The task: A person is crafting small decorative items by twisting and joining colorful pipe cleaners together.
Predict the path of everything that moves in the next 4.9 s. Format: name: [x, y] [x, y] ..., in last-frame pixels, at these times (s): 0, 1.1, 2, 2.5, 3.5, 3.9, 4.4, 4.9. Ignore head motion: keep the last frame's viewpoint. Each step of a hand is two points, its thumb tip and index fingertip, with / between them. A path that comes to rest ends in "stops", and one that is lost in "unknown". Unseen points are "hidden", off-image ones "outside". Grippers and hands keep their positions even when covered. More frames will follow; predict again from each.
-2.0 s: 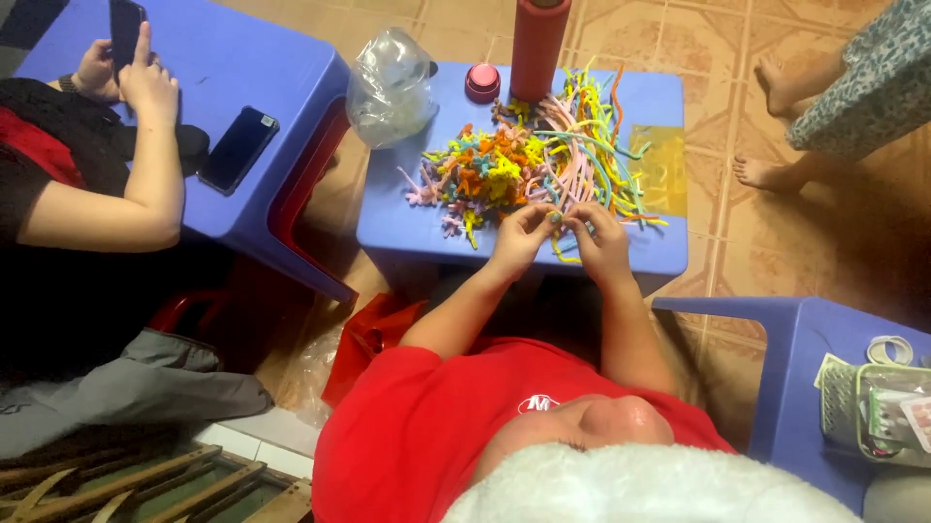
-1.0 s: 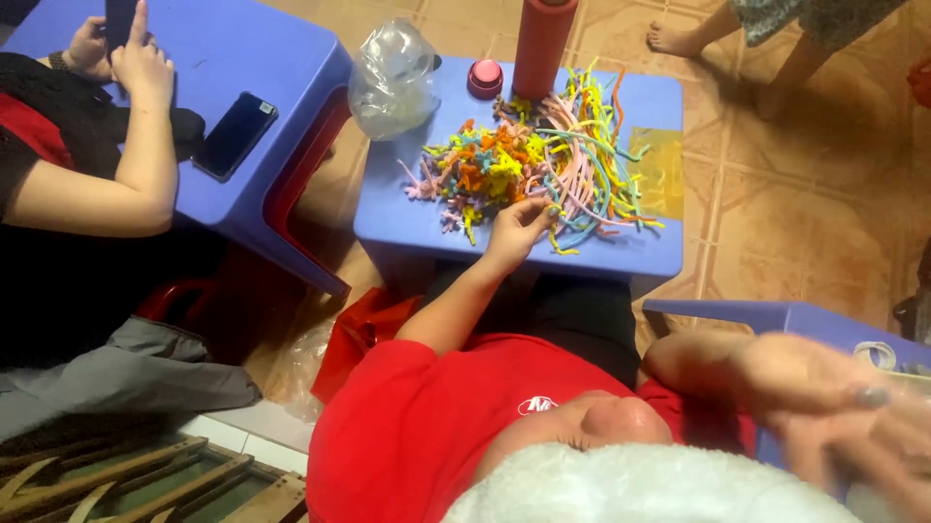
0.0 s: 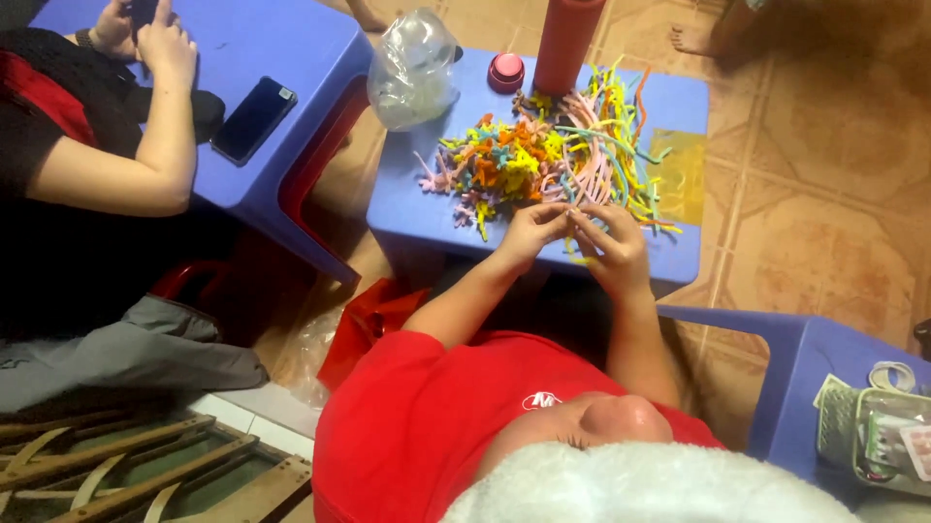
bright yellow pipe cleaner figure: [572, 228] [582, 211] [569, 219] [569, 217] [572, 229] [570, 231] [571, 234] [570, 227]
right hand: [576, 226]/[569, 214] [580, 217]/[591, 211] [573, 224]/[578, 220] [575, 224]/[572, 223] [588, 221]/[583, 220] [573, 235]/[576, 226] [571, 236]/[579, 227] [572, 235]/[581, 218]

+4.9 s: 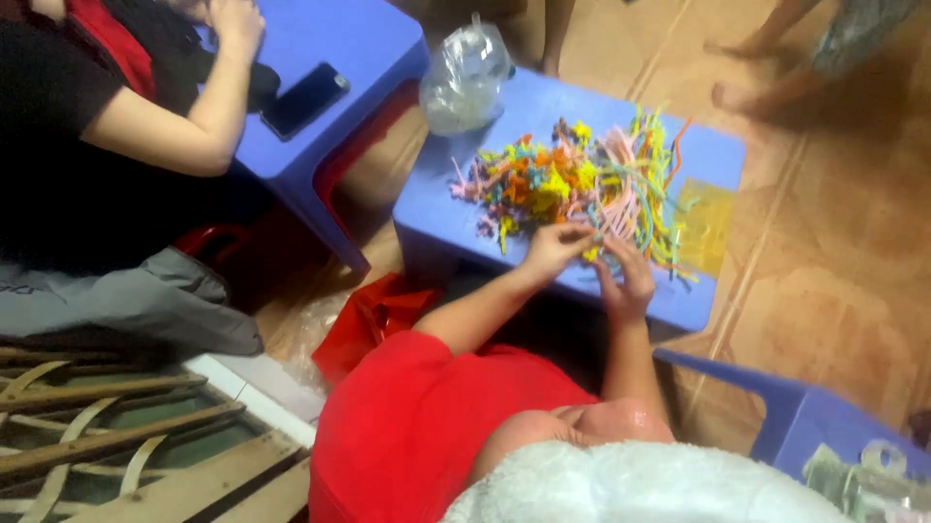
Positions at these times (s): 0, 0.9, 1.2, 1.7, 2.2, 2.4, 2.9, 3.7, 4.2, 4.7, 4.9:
bright yellow pipe cleaner figure: [594, 248] [604, 245] [610, 251] [613, 246] [612, 248] [610, 246] [607, 245] [604, 255] [606, 255] [601, 258] [598, 260]
right hand: [595, 256]/[606, 241] [599, 262]/[613, 236] [622, 248]/[621, 245] [625, 250]/[632, 242] [620, 249]/[628, 248] [618, 250]/[634, 239] [607, 252]/[623, 238] [613, 255]/[622, 254] [610, 253]/[617, 247] [601, 254]/[607, 250] [606, 254]/[609, 254]

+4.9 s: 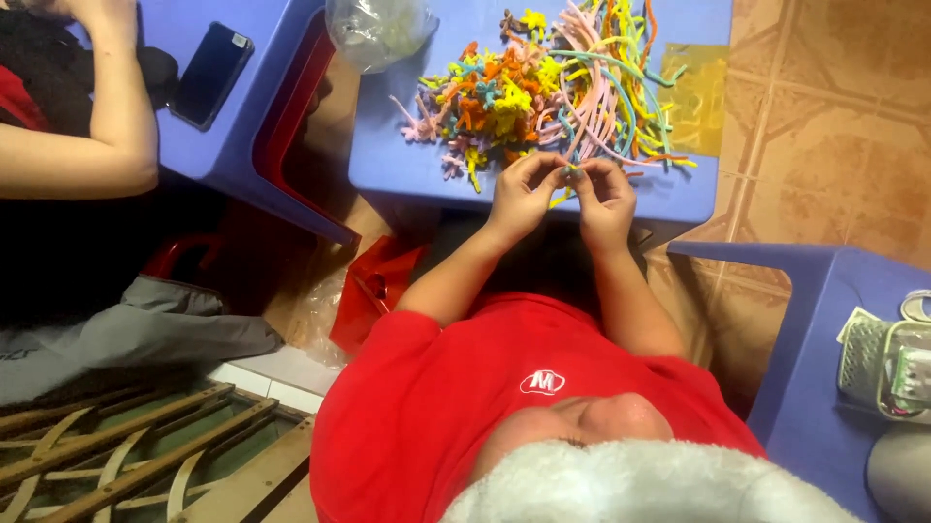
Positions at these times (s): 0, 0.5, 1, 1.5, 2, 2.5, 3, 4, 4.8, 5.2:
left hand: [564, 167]/[566, 162] [555, 151]/[565, 145] [564, 165]/[563, 144] [569, 169]/[567, 147] [570, 165]/[571, 151] [569, 171]/[571, 156] [565, 167]/[566, 152] [570, 171]/[569, 161] [563, 161]/[564, 154] [570, 173]/[569, 163]
right hand: [576, 167]/[580, 166] [589, 158]/[587, 159] [599, 157]/[596, 155] [587, 163]/[598, 154] [593, 162]/[594, 150] [593, 161]/[596, 151] [593, 163]/[600, 147] [578, 168]/[582, 160] [575, 175]/[593, 147] [572, 188]/[592, 149]

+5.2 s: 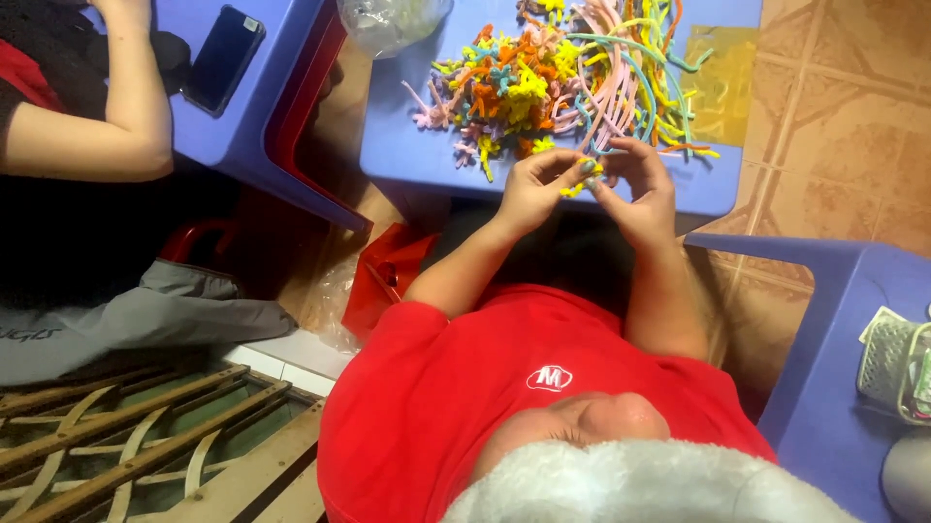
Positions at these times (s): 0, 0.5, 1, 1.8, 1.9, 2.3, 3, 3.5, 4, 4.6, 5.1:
left hand: [588, 166]/[587, 155] [583, 166]/[583, 159] [576, 157]/[576, 151] [572, 151]/[573, 148] [574, 154]/[573, 149] [583, 160]/[589, 158] [583, 162]/[585, 153] [580, 161]/[586, 158] [587, 184]/[591, 182] [576, 156]/[580, 147] [579, 155]/[572, 138]
right hand: [589, 181]/[611, 141] [609, 177]/[606, 170] [599, 172]/[598, 159] [582, 171]/[584, 166] [594, 168]/[594, 155] [602, 158]/[603, 159] [590, 168]/[599, 150] [603, 160]/[600, 159] [615, 161]/[606, 168] [583, 176]/[590, 168] [590, 175]/[590, 162]

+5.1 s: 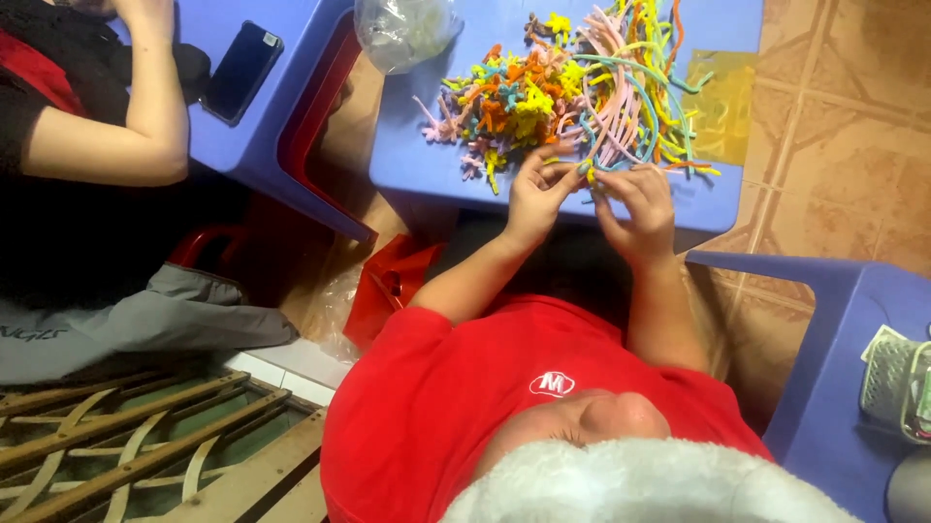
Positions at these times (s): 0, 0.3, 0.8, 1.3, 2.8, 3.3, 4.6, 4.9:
bright yellow pipe cleaner figure: [589, 173] [591, 174] [596, 179] [581, 180] [594, 179] [609, 175] [595, 161] [547, 159]
left hand: [585, 167]/[579, 151] [590, 174]/[583, 143] [590, 178]/[591, 152] [582, 170]/[584, 159] [598, 185]/[597, 167] [598, 186]/[604, 176] [586, 166]/[584, 144] [591, 177]/[592, 157]
right hand: [596, 185]/[597, 172] [599, 175]/[598, 169] [598, 179]/[593, 174] [584, 192]/[590, 176] [599, 185]/[608, 178] [603, 190]/[610, 181] [601, 164]/[602, 163] [612, 90]/[612, 77]

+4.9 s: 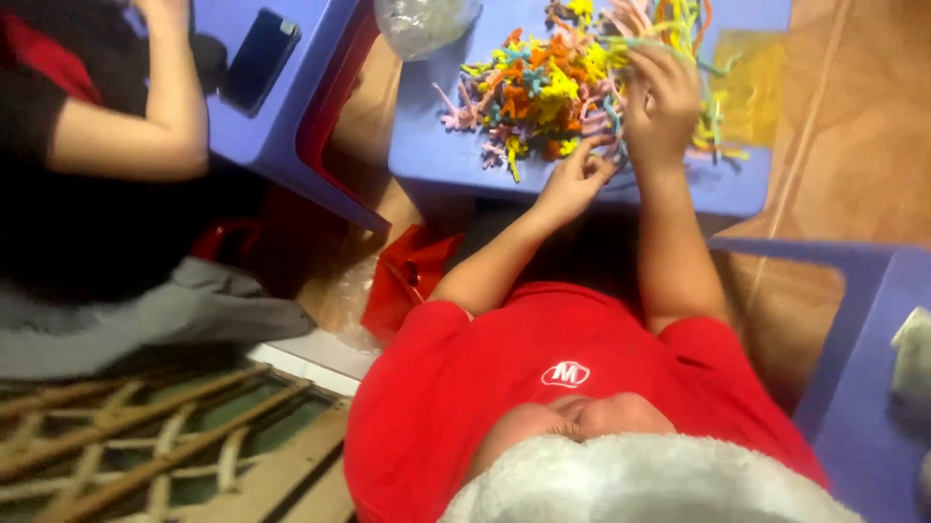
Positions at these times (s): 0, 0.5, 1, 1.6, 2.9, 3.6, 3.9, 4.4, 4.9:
pale yellow pipe cleaner: hidden hidden [687, 32] [722, 64] [721, 136] [662, 147] [666, 131] [627, 122] [629, 113]
left hand: [611, 164]/[611, 143] [619, 169]/[624, 161] [609, 165]/[612, 158] [599, 146]/[587, 113] [638, 154]/[645, 154] [632, 159]/[645, 165] [637, 148]/[642, 148] [613, 109]/[616, 108] [621, 113]/[628, 117]
right hand: [637, 73]/[638, 60] [710, 116]/[719, 83] [687, 39]/[693, 38] [759, 3]/[748, 18] [790, 124]/[791, 129] [676, 129]/[679, 129] [678, 122]/[685, 121] [636, 137]/[635, 139] [637, 134]/[639, 130]

